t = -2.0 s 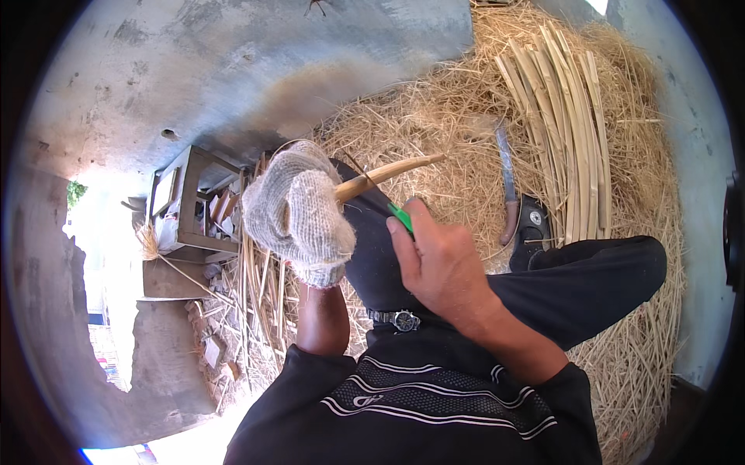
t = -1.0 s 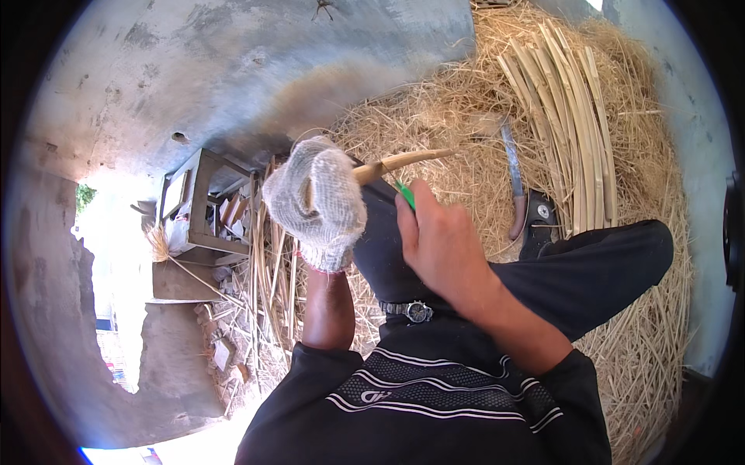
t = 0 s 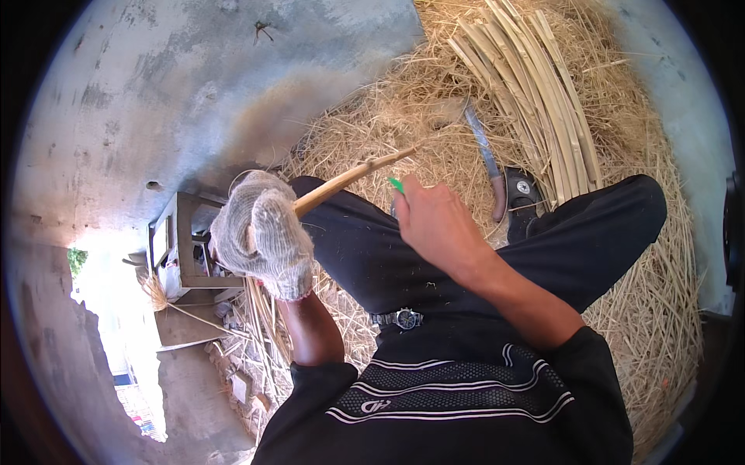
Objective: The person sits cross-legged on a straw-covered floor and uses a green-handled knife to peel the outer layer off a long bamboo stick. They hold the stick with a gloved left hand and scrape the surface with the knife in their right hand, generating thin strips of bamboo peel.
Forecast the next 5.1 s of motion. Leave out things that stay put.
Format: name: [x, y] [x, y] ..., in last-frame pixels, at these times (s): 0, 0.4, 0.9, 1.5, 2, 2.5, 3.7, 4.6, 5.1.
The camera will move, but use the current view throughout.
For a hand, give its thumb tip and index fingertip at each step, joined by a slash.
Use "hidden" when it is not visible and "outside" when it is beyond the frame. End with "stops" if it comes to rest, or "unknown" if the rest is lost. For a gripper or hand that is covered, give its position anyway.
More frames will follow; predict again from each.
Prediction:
long bamboo stick: [347, 178] [351, 167] [354, 170] [358, 164] [352, 169] [363, 162] [380, 152] [364, 129] [361, 123]
green-handled knife: [393, 183] [354, 197] [397, 172] [419, 168] [404, 161] [371, 172] hidden [438, 160] [429, 145]
left hand: [279, 185]/[278, 192] [279, 178]/[277, 180] [271, 163]/[276, 180] [260, 163]/[275, 185] [273, 167]/[271, 169] [279, 173]/[277, 178] [293, 127]/[296, 161] [290, 125]/[277, 147] [279, 118]/[278, 138]
right hand: [390, 199]/[404, 201] [371, 212]/[387, 213] [386, 187]/[401, 187] [408, 174]/[418, 178] [423, 178]/[428, 171] [372, 193]/[379, 185] [457, 186]/[461, 187] [414, 170]/[420, 175] [428, 158]/[433, 160]

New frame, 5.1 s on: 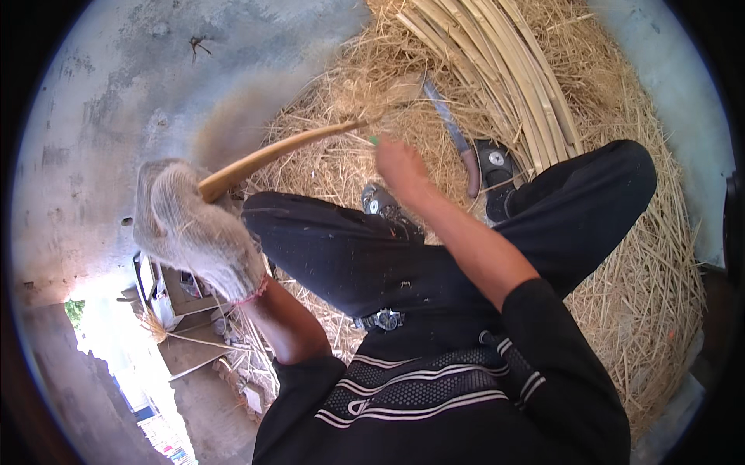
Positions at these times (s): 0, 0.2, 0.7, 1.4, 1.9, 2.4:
long bamboo stick: [277, 150] [271, 156] [253, 110] [241, 30] [266, 16] [294, 16]
green-handled knife: [374, 141] [372, 138] [399, 155] [433, 208] stops
wooden-handled machete: [456, 135] [456, 135] [456, 135] [450, 135] [465, 128] [417, 66]
left hand: [190, 173]/[196, 192] [204, 167]/[187, 188] [144, 119]/[159, 126] unknown
right hand: [380, 150]/[387, 150] [375, 150]/[379, 147] [390, 161]/[401, 178] [462, 178]/[474, 169] [475, 149]/[484, 159] [428, 150]/[442, 152]

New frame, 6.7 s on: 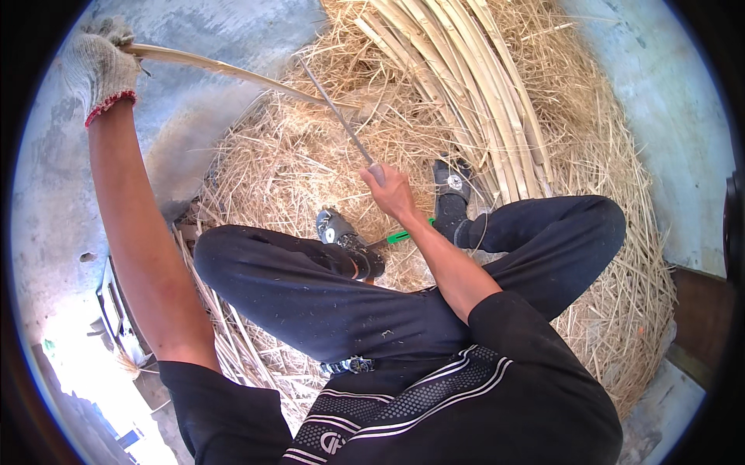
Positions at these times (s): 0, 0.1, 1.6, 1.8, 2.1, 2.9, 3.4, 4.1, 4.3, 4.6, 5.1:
long bamboo stick: [231, 70] [229, 71] hidden hidden [93, 105] [140, 357] [199, 372] [236, 394] [239, 384] [234, 370] [243, 340]
green-handled knife: [396, 238] [396, 238] [396, 238] [384, 242] [381, 218] outside [222, 461] outside outside [311, 423] [300, 415]
wooden-handled machete: [353, 137] [342, 132] [399, 156] stops
left hand: [123, 33]/[106, 38] [108, 32]/[99, 35] unknown
right hand: [361, 172]/[374, 180] [353, 173]/[366, 181] [397, 217]/[403, 214] [393, 233]/[396, 227] [387, 217]/[389, 210] [275, 357]/[269, 325] [248, 355]/[258, 352] [276, 422]/[274, 403] [280, 383]/[292, 378] [327, 305]/[341, 298] [318, 316]/[336, 304]

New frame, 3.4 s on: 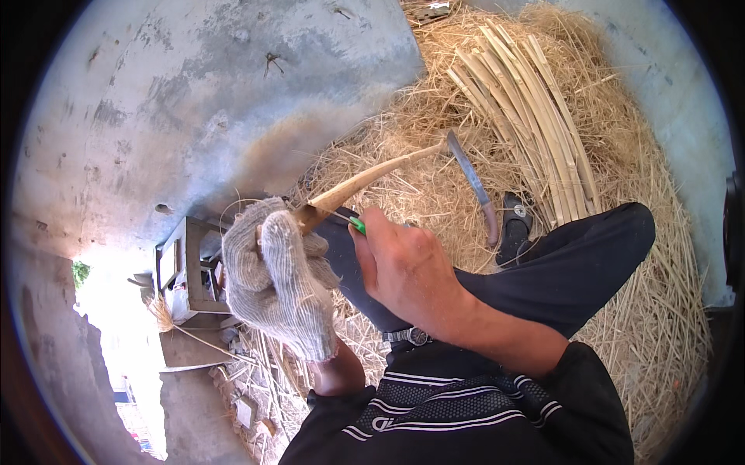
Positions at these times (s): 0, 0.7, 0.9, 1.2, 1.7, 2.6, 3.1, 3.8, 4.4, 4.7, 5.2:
long bamboo stick: [363, 179] [377, 208] [376, 211] [373, 207] [375, 209] [380, 202] [386, 204] [377, 194] [366, 196] [364, 209] [355, 197]
green-handled knife: [355, 223] [359, 273] [369, 256] [431, 223] [432, 200] [370, 242] [417, 202] [427, 200] [379, 203] [365, 214] [331, 250]
left hand: [270, 213]/[267, 208] [311, 260]/[294, 233] [304, 262]/[282, 236] [305, 265]/[285, 238] [300, 273]/[261, 252] [305, 269]/[271, 247] [314, 284]/[272, 253] [306, 256]/[276, 239] [304, 265]/[297, 245] [333, 275]/[317, 245] [310, 262]/[299, 239]
right hand: [358, 245]/[370, 240] [370, 286]/[377, 266] [378, 268]/[392, 262] [422, 237]/[434, 233] [418, 234]/[431, 232] [386, 254]/[400, 253] [410, 233]/[426, 231] [412, 225]/[426, 227] [399, 233]/[409, 229] [401, 235]/[409, 228] [379, 265]/[387, 248]

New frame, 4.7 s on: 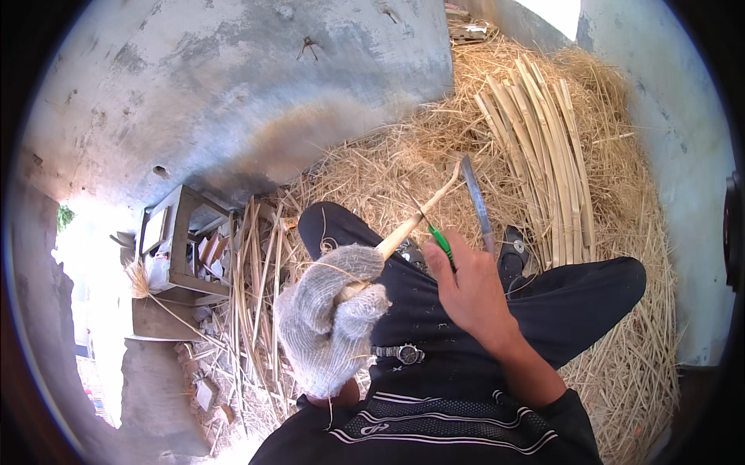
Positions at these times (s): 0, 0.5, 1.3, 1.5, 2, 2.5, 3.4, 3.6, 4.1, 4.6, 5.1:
long bamboo stick: [413, 222] [405, 207] [408, 213] [400, 213] [398, 212] [380, 210] [390, 216] [396, 215] [396, 217] [385, 208] [396, 213]
green-handled knife: [435, 232] [395, 257] [389, 268] [428, 233] [400, 243] [389, 217] [388, 251] [419, 224] [383, 234] [403, 214] [400, 228]
left hand: [374, 286]/[350, 248] [347, 267]/[331, 238] [328, 260]/[322, 250] [314, 251]/[323, 246] [323, 246]/[326, 240] [303, 243]/[310, 239] [330, 262]/[312, 249] [326, 259]/[316, 247] [306, 253]/[304, 247] [283, 239]/[295, 234] [301, 247]/[307, 243]
right hand: [425, 250]/[433, 244] [402, 277]/[410, 261] [401, 283]/[409, 273] [417, 252]/[426, 248] [397, 254]/[412, 252] [392, 235]/[407, 236] [399, 267]/[413, 261] [413, 241]/[427, 238] [398, 247]/[413, 247] [410, 231]/[424, 232] [411, 240]/[423, 239]

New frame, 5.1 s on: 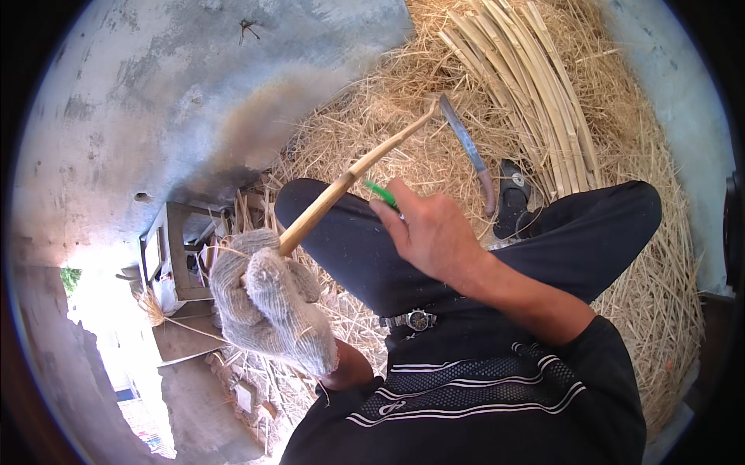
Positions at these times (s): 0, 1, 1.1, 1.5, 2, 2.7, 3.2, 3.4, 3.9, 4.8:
long bamboo stick: [350, 177] [352, 167] [359, 167] [359, 163] [350, 162] [352, 170] [368, 167] [369, 166] [365, 165] [370, 158]
green-handled knife: [376, 189] [359, 179] [409, 157] [403, 154] [394, 148] [361, 199] [390, 180] [359, 196] [362, 180] [373, 198]
left hand: [246, 247]/[260, 236] [233, 242]/[249, 233] [242, 241]/[259, 235] [247, 235]/[257, 227] [241, 228]/[247, 225] [257, 245]/[260, 238] [270, 240]/[268, 229] [268, 241]/[267, 231] [256, 234]/[258, 227] [268, 226]/[264, 224]
right hand: [391, 199]/[406, 195] [379, 188]/[399, 186] [408, 171]/[425, 172] [408, 166]/[422, 163] [400, 166]/[414, 161] [391, 218]/[386, 184] [406, 218]/[394, 179] [403, 232]/[389, 188] [391, 208]/[389, 178] [408, 227]/[413, 218]

